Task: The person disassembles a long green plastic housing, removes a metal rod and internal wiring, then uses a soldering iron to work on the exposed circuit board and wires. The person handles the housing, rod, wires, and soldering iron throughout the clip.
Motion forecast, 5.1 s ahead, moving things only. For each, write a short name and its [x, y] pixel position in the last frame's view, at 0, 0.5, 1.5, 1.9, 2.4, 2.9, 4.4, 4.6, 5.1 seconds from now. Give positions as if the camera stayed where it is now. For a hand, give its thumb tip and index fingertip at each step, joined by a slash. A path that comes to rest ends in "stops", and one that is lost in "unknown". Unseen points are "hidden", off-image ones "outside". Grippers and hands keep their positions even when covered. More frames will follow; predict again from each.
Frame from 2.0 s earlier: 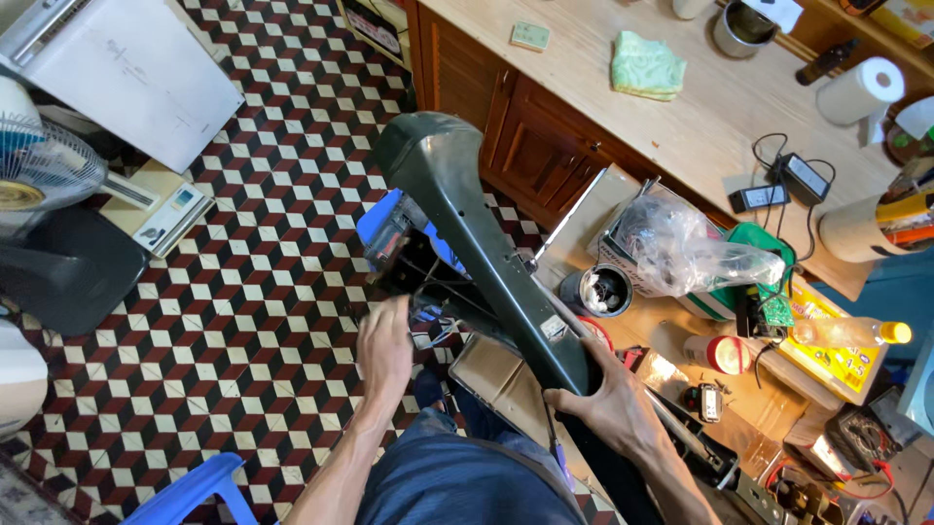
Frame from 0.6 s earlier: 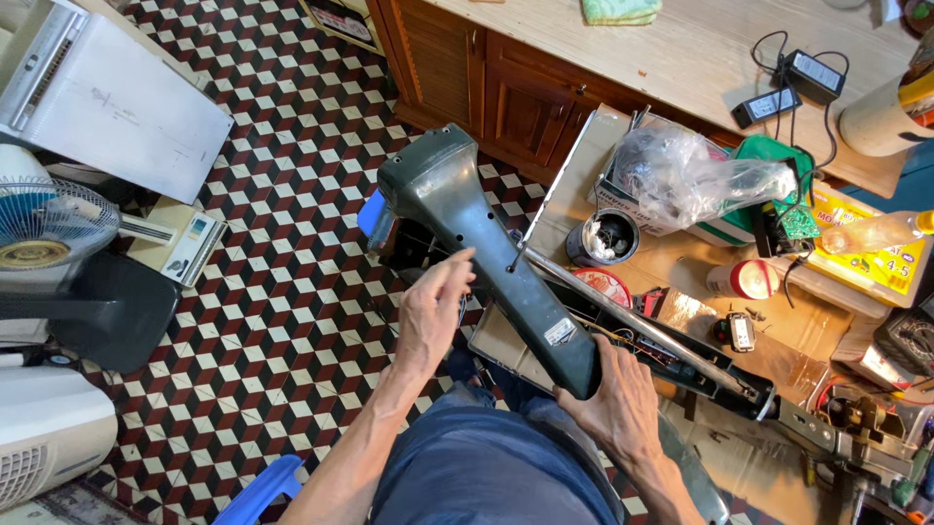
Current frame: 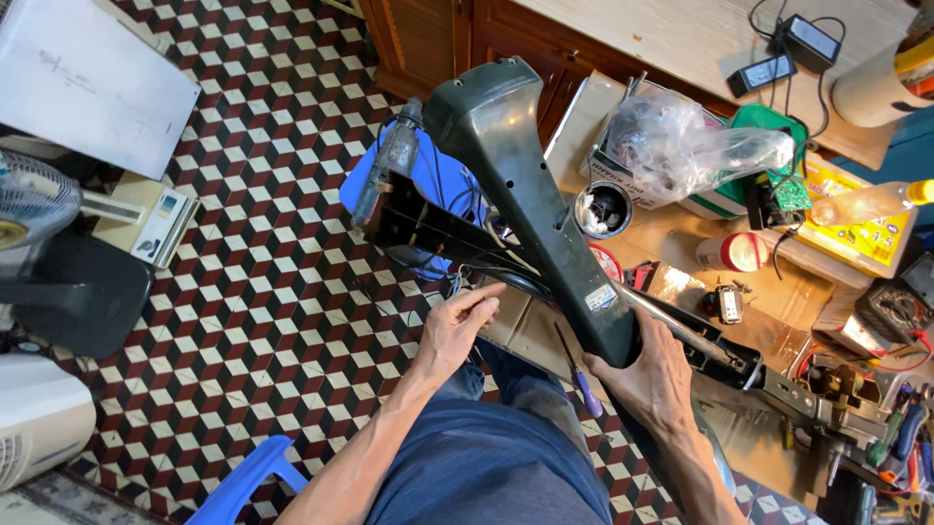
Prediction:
long green plastic housing cover: [562, 255] [576, 249] [536, 293] [531, 303] [532, 303] [526, 307] [517, 296] [521, 297] [527, 285]
left hand: [490, 303]/[498, 287] [504, 306]/[517, 302] [438, 229]/[432, 226] [427, 243]/[427, 245] [398, 254]/[408, 256] [441, 248]/[447, 238] [435, 258]/[429, 243] [439, 261]/[436, 244] [428, 291]/[421, 287]
right hand: [588, 359]/[636, 300] [604, 355]/[649, 298] [592, 375]/[622, 309] [586, 372]/[620, 313] [581, 375]/[618, 321] [578, 379]/[605, 317] [570, 370]/[597, 308] [572, 370]/[597, 309] [578, 365]/[604, 302]

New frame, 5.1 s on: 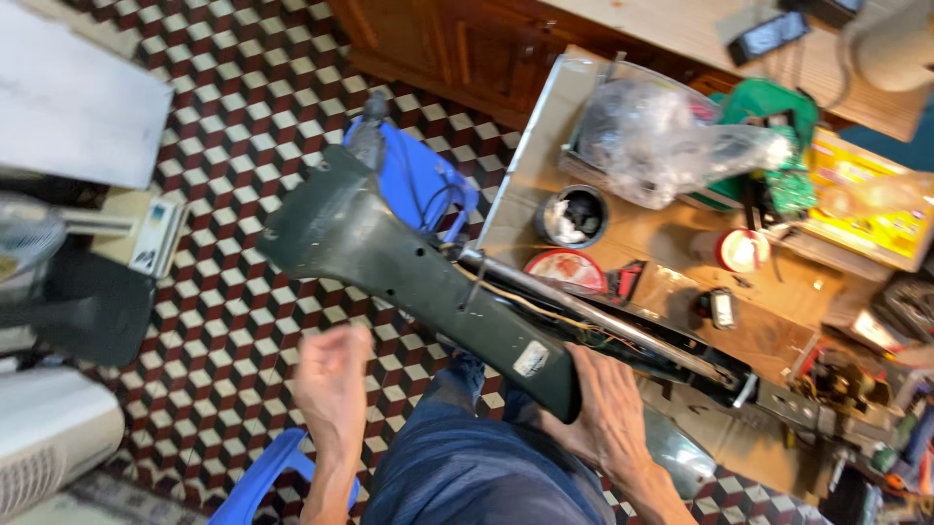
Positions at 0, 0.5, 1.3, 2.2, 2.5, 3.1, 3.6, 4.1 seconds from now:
long green plastic housing cover: [489, 324] [558, 301] [545, 301] [512, 308] [531, 302] [540, 287] [519, 292] [514, 289]
left hand: [378, 342]/[371, 337] [487, 351]/[488, 350] [473, 323]/[479, 317] [417, 186]/[440, 178] [416, 199]/[428, 192] [414, 192]/[424, 182] [400, 184]/[430, 181] [384, 175]/[436, 181]
right hand: [546, 409]/[570, 341] [608, 394]/[638, 322] [599, 401]/[632, 327] [586, 411]/[612, 328] [606, 396]/[634, 309] [662, 413]/[737, 311] [618, 412]/[624, 315] [628, 414]/[599, 366]

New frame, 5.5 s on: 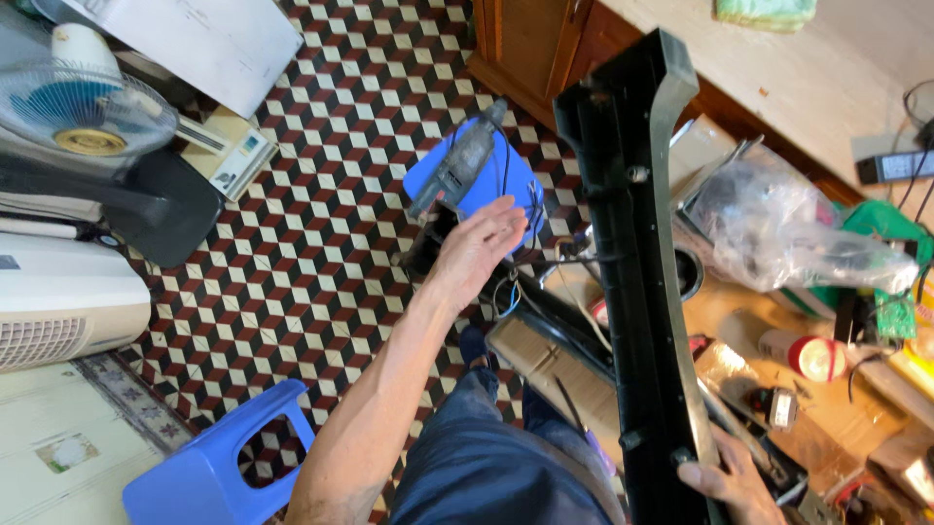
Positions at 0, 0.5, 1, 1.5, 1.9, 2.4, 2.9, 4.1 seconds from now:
long green plastic housing cover: [645, 299] [663, 349] [697, 368] [673, 394] [606, 391] [596, 393] [585, 340] [464, 358]
left hand: [501, 212]/[511, 197] [525, 355]/[523, 359] [557, 344]/[553, 337] [529, 342]/[531, 336] [506, 391]/[513, 363] [546, 328]/[533, 288] [519, 229]/[510, 224] [406, 304]/[424, 305]
right hand: [695, 471]/[666, 417] [678, 512]/[681, 450] outside/[694, 481] outside/[712, 462] outside/[689, 460] outside/[652, 437] [589, 418]/[595, 376] [467, 471]/[514, 377]

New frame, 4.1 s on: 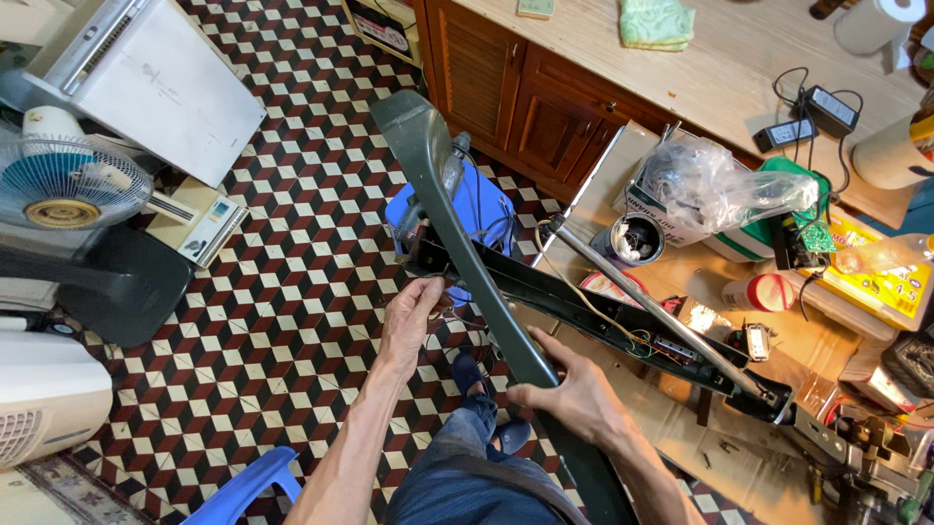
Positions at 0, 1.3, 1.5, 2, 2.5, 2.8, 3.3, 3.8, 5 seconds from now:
long green plastic housing cover: [496, 314] [562, 265] [541, 190] [558, 155] [528, 120] [501, 117] [420, 126] [436, 96] [514, 237]
left hand: [438, 284]/[450, 287] [575, 383]/[539, 289] [596, 282]/[577, 192] [563, 149]/[578, 91] [532, 92]/[524, 65] [482, 68]/[470, 52] [339, 93]/[332, 89] [402, 96]/[380, 70] [502, 200]/[494, 197]
right hand: [517, 397]/[536, 330] [562, 189]/[530, 209] [554, 149]/[528, 178] [590, 157]/[563, 167] [652, 359]/[668, 369] [628, 368]/[645, 377] [602, 340]/[614, 344] [508, 191]/[493, 208] [504, 257]/[534, 249]

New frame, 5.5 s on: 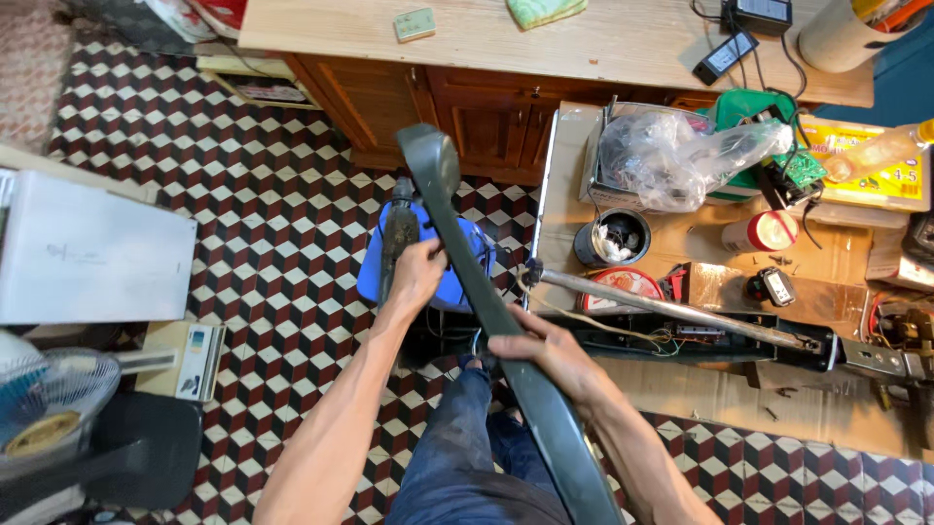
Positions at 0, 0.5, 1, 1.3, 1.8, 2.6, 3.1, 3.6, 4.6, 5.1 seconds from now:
long green plastic housing cover: [504, 328] [607, 346] [577, 279] [555, 251] [537, 272] [538, 118] [548, 149] [500, 149] [483, 139] [494, 152]
left hand: [447, 248]/[446, 250] [342, 202]/[350, 203] [404, 201]/[394, 174] [490, 159]/[495, 140] [391, 168]/[383, 154] [546, 105]/[545, 83] [555, 140]/[557, 121] [502, 136]/[485, 107] [469, 141]/[470, 133] [491, 134]/[500, 121]
right hand: [496, 344]/[504, 306] [609, 304]/[580, 318] [596, 271]/[572, 278] [573, 259]/[553, 263] [545, 199]/[519, 198] [632, 275]/[632, 266] [566, 468]/[566, 463] [555, 431]/[554, 427] [523, 385]/[522, 383] [530, 386]/[530, 383]

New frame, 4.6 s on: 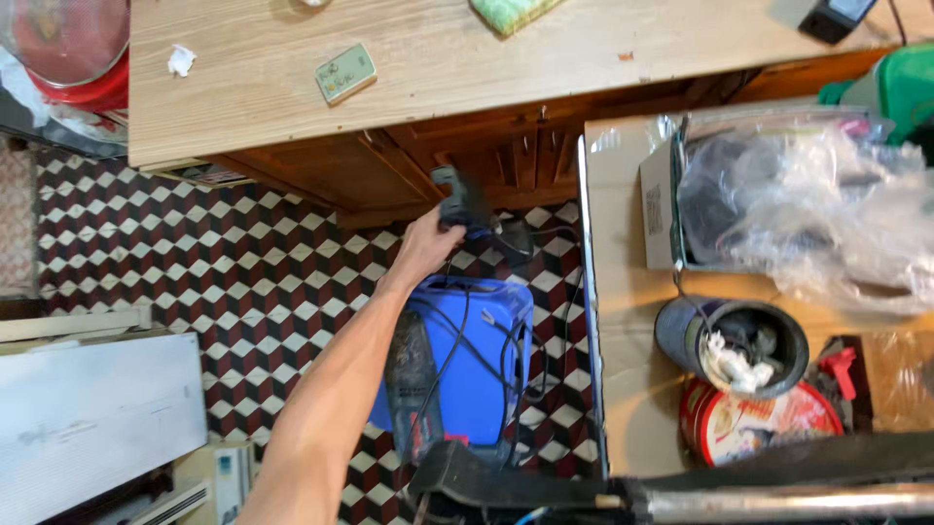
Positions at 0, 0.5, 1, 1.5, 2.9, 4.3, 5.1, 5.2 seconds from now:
long green plastic housing cover: [474, 216] [493, 223] [548, 207] stops
dark housing half with wiring: [700, 481] [700, 481] [700, 481] [700, 481] [655, 444] [633, 415] [648, 409] [647, 403]
metal rod with bracket: [795, 503] [795, 503] [795, 503] [795, 503] [741, 402] [745, 399] [761, 373] [761, 369]
left hand: [458, 228]/[456, 212] [482, 205]/[488, 181] [511, 206]/[503, 172] outside [564, 463]/[568, 437] [557, 412]/[550, 405] [552, 414]/[560, 409] [554, 415]/[559, 410]
right hand: [611, 488]/[608, 477] [620, 491]/[618, 479] outside outside outside outside outside outside

